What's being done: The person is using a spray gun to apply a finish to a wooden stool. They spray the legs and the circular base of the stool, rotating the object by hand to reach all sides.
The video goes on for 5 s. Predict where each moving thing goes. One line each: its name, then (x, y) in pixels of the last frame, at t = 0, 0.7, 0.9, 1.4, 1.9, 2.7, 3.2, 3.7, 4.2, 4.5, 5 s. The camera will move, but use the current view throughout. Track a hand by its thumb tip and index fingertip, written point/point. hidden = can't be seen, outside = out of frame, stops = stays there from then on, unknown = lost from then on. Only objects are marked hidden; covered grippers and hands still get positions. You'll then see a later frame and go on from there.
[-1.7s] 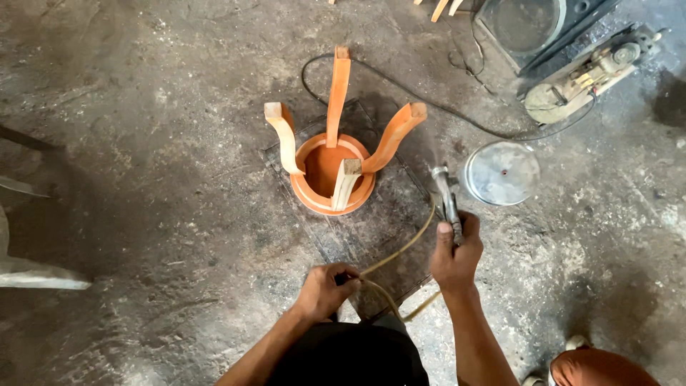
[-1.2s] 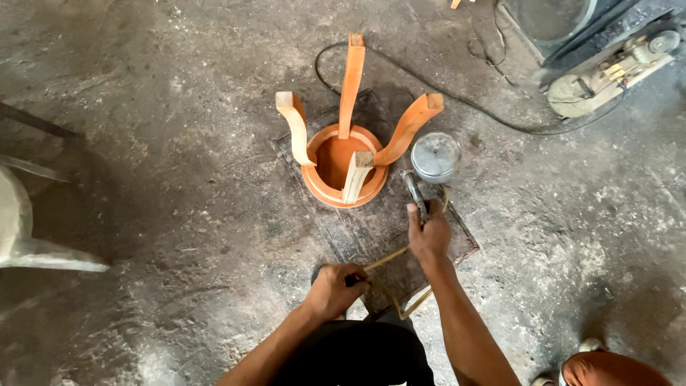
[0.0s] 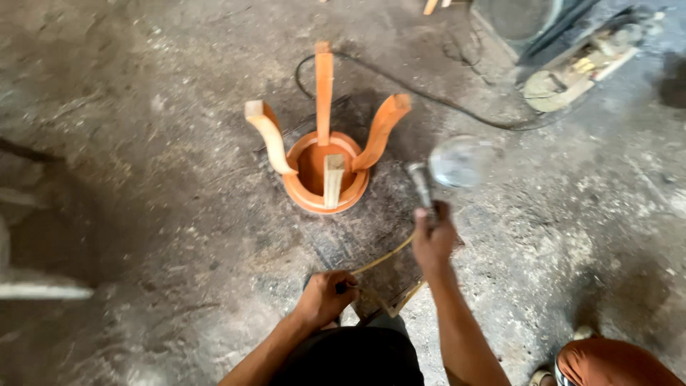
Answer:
metal spray gun with paint cup: (441, 176) (439, 266) (431, 285) (407, 309) (352, 258) (318, 201) (307, 182) (303, 178) (309, 183) (304, 175) (298, 169)
yellow air hose: (370, 266) (373, 262) (354, 273) (284, 286) (271, 289) (258, 268) (252, 249) (246, 242) (250, 241) (246, 232) (238, 222)
left hand: (354, 293)/(354, 284) (349, 287)/(353, 276) (334, 308)/(333, 296) (230, 321)/(228, 317) (230, 272)/(232, 276) (228, 254)/(228, 259) (236, 261)/(223, 267) (238, 264)/(222, 267) (235, 250)/(223, 255) (238, 255)/(223, 258) (238, 268)/(232, 260)
right hand: (420, 208)/(427, 206) (425, 311)/(426, 297) (412, 331)/(417, 313) (379, 366)/(376, 341) (319, 304)/(332, 285) (279, 245)/(304, 223) (288, 215)/(301, 216) (288, 208)/(301, 212) (275, 218)/(296, 211) (284, 207)/(299, 204) (285, 197)/(300, 201)

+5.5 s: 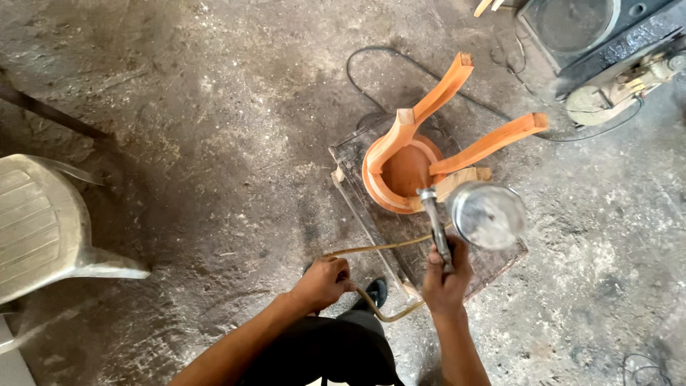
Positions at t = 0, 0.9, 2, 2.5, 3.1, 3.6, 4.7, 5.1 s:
metal spray gun with paint cup: (463, 219) (398, 187) (467, 242) (557, 224) (501, 156) (466, 163) (456, 161) (472, 172)
yellow air hose: (355, 250) (346, 245) (360, 246) (377, 253) (448, 260) stops
left hand: (355, 289)/(344, 280) (356, 293)/(344, 285) (355, 291)/(342, 280) (372, 294)/(362, 282) (448, 291)/(441, 278) stops
right hand: (435, 253)/(438, 243) (385, 216)/(397, 218) (441, 273)/(446, 263) (521, 256)/(520, 236) (493, 189)/(496, 188) (465, 192)/(470, 195) (454, 197)/(460, 193) (464, 203)/(469, 204)

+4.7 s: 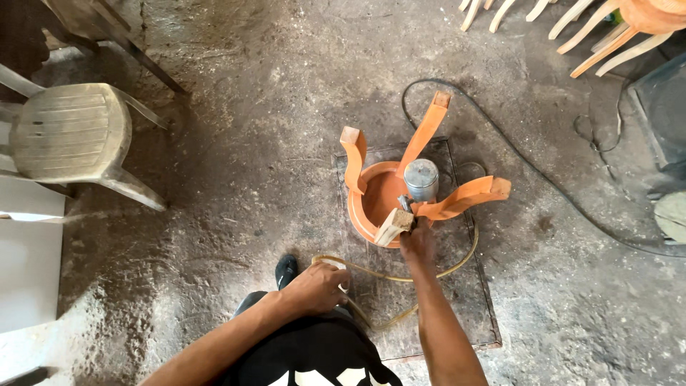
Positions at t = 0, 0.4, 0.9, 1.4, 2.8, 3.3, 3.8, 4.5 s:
metal spray gun with paint cup: (417, 189) (424, 202) (466, 212) (453, 211) (446, 298) (434, 344) outside hidden
yellow air hose: (354, 267) (355, 269) (356, 273) (355, 273) (325, 265) (297, 311) (322, 335) outside
left hand: (342, 300)/(343, 287) (342, 300)/(344, 288) (342, 304)/(342, 289) (339, 305)/(340, 292) (314, 326)/(319, 313) (281, 365)/(281, 359) (323, 364)/(315, 346) outside
right hand: (405, 224)/(414, 222) (406, 229)/(416, 233) (436, 247)/(440, 245) (432, 247)/(432, 250) (412, 330)/(420, 321) (398, 375)/(404, 361) outside unknown

